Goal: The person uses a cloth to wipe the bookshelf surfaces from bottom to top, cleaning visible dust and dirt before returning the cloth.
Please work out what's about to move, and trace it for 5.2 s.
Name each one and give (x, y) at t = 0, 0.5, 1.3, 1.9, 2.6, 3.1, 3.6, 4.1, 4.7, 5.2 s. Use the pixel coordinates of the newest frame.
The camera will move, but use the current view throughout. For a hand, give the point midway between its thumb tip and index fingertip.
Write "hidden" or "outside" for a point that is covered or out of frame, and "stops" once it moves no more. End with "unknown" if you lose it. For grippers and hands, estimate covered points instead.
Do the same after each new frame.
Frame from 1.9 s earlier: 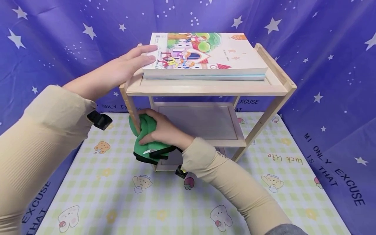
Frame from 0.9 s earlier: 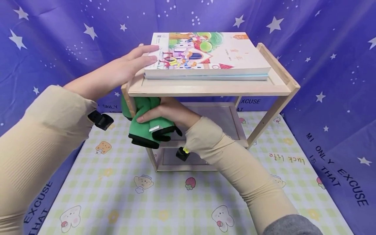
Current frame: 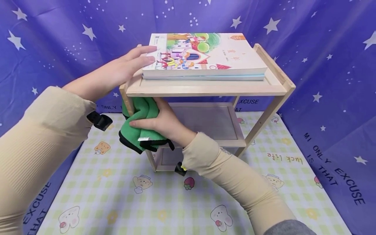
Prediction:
green cleaning cloth with black trim: (143, 125) (145, 134) (150, 142) (154, 141) (155, 131) (160, 120) (152, 116) (146, 90) (145, 91) (154, 92)
right hand: (139, 104) (143, 120) (149, 131) (155, 132) (155, 128) (159, 118) (148, 119) (133, 91) (133, 84) (147, 85)

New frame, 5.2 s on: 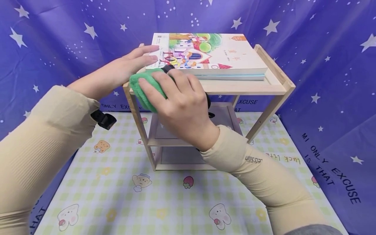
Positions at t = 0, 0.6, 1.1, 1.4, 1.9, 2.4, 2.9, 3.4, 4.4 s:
green cleaning cloth with black trim: (157, 90) (179, 92) (199, 92) (214, 92) (234, 92) (250, 92) (259, 92) (252, 91) (213, 90)
right hand: (151, 83) (177, 84) (199, 86) (215, 85) (234, 86) (252, 85) (261, 85) (251, 83) (209, 81)

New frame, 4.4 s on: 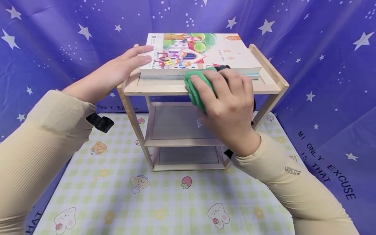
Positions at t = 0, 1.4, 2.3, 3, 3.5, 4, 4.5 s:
green cleaning cloth with black trim: (207, 90) (162, 87) (197, 89) (224, 90) (239, 90) (248, 91) (256, 92)
right hand: (203, 81) (151, 83) (193, 85) (219, 82) (235, 83) (246, 84) (254, 88)

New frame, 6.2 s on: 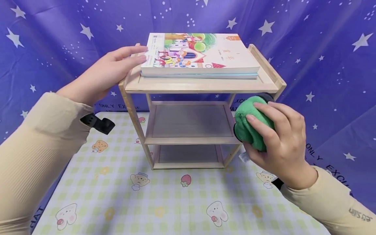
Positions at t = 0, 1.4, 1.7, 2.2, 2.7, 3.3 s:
green cleaning cloth with black trim: (254, 122) (233, 163) (229, 170) (223, 181) (219, 186) (217, 188)
left hand: (151, 50) (150, 55) (149, 56) (149, 59) (147, 62) (146, 72)
right hand: (253, 125) (234, 165) (230, 171) (224, 182) (220, 187) (217, 184)

